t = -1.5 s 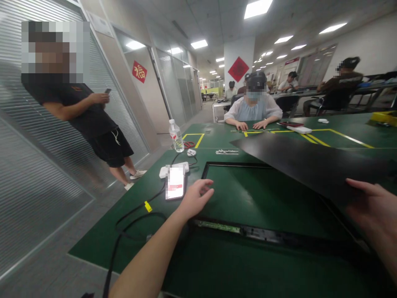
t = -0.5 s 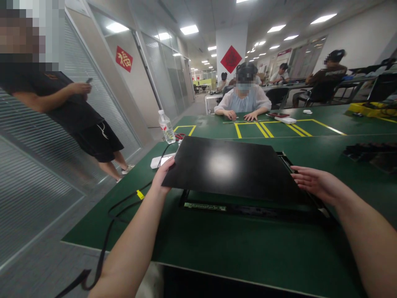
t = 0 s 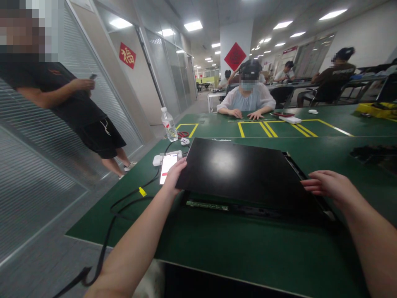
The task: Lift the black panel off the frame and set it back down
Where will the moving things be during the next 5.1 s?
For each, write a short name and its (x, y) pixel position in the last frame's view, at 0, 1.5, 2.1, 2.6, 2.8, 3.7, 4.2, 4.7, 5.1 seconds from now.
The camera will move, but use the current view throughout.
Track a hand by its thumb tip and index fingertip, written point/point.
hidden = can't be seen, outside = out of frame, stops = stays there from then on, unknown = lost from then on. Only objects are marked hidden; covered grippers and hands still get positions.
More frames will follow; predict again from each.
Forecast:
flat black display panel: (241, 170) (248, 175) (249, 178) (250, 177) (250, 177) (248, 177) (243, 177) stops
left hand: (189, 163)/(190, 157) (197, 167)/(197, 162) (197, 168)/(199, 163) (197, 168)/(198, 163) (196, 169)/(198, 163) (198, 168)/(199, 164) (197, 170)/(195, 164) (197, 169)/(195, 164) (197, 174)/(198, 170)
right hand: (306, 177)/(308, 174) (310, 177)/(313, 178) (304, 178)/(308, 181) (302, 178)/(305, 181) (302, 178)/(304, 182) (310, 184)/(307, 183) (304, 180)/(300, 172) unknown

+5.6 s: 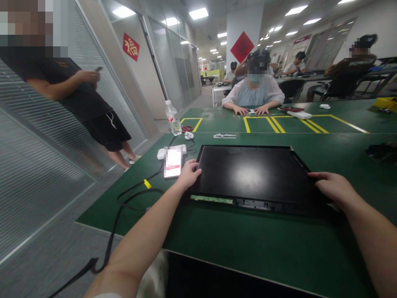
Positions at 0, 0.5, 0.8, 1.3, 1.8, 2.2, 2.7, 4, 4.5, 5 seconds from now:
left hand: (201, 171)/(202, 168) (200, 171)/(202, 168) (199, 171)/(201, 167) (197, 170)/(197, 165) (194, 171)/(197, 168) (196, 170)/(201, 167) (200, 167)/(197, 159) (200, 167)/(197, 157) (204, 163)/(201, 158) (201, 158)/(202, 155)
right hand: (317, 187)/(306, 177) (316, 186)/(306, 177) (316, 185)/(307, 178) (316, 183)/(307, 178) (314, 182)/(307, 178) (309, 180)/(307, 178) stops

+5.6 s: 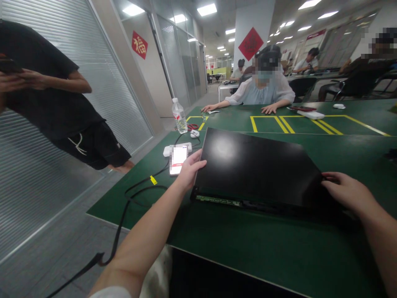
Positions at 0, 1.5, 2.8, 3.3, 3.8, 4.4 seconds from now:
flat black display panel: (259, 166) (354, 154) hidden (374, 159) (298, 152) (261, 161)
left hand: (208, 162)/(209, 149) (213, 173)/(215, 167) (213, 179)/(217, 175) (213, 176)/(216, 170) (194, 150)/(202, 151) (187, 150)/(192, 145)
right hand: (321, 181)/(320, 179) (392, 168)/(395, 162) unknown

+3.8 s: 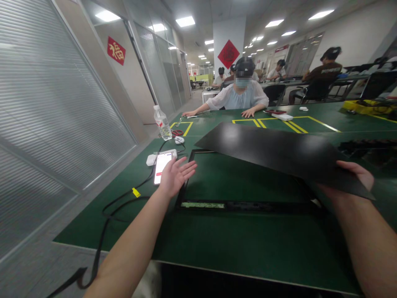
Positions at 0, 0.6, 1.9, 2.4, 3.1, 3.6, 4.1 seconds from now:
flat black display panel: (273, 151) (242, 163) (236, 168) (238, 170) (238, 173) stops
left hand: (178, 157)/(187, 157) (170, 158)/(175, 152) (180, 173)/(183, 160) (184, 173)/(187, 160) (190, 170)/(191, 164) (194, 170)/(191, 166) (194, 171)/(191, 167)
right hand: (332, 162)/(335, 162) (298, 171)/(296, 168) unknown

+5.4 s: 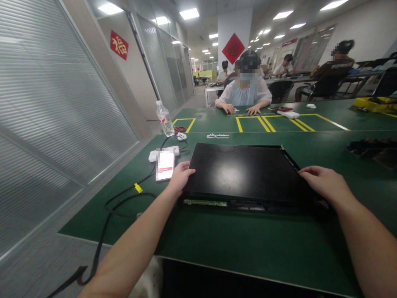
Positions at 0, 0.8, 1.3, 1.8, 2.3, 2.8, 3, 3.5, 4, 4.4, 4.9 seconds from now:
left hand: (196, 171)/(192, 164) (196, 170)/(192, 164) (195, 171)/(193, 167) (194, 175)/(194, 171) (194, 175)/(194, 171) (193, 175)/(193, 171) (193, 175)/(193, 170) (202, 182)/(202, 167) (208, 199)/(210, 186) (209, 200)/(213, 186) (209, 199)/(214, 188)

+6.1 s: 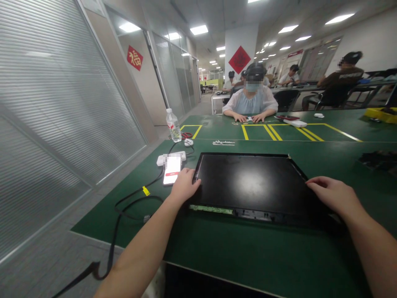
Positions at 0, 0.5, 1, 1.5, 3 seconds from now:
left hand: (198, 179)/(197, 174) (193, 179)/(193, 179) (191, 177)/(195, 177) (198, 170)/(194, 168) (202, 171)/(202, 168)
right hand: (309, 183)/(307, 186) (309, 184)/(306, 183) (303, 186)/(302, 184) stops

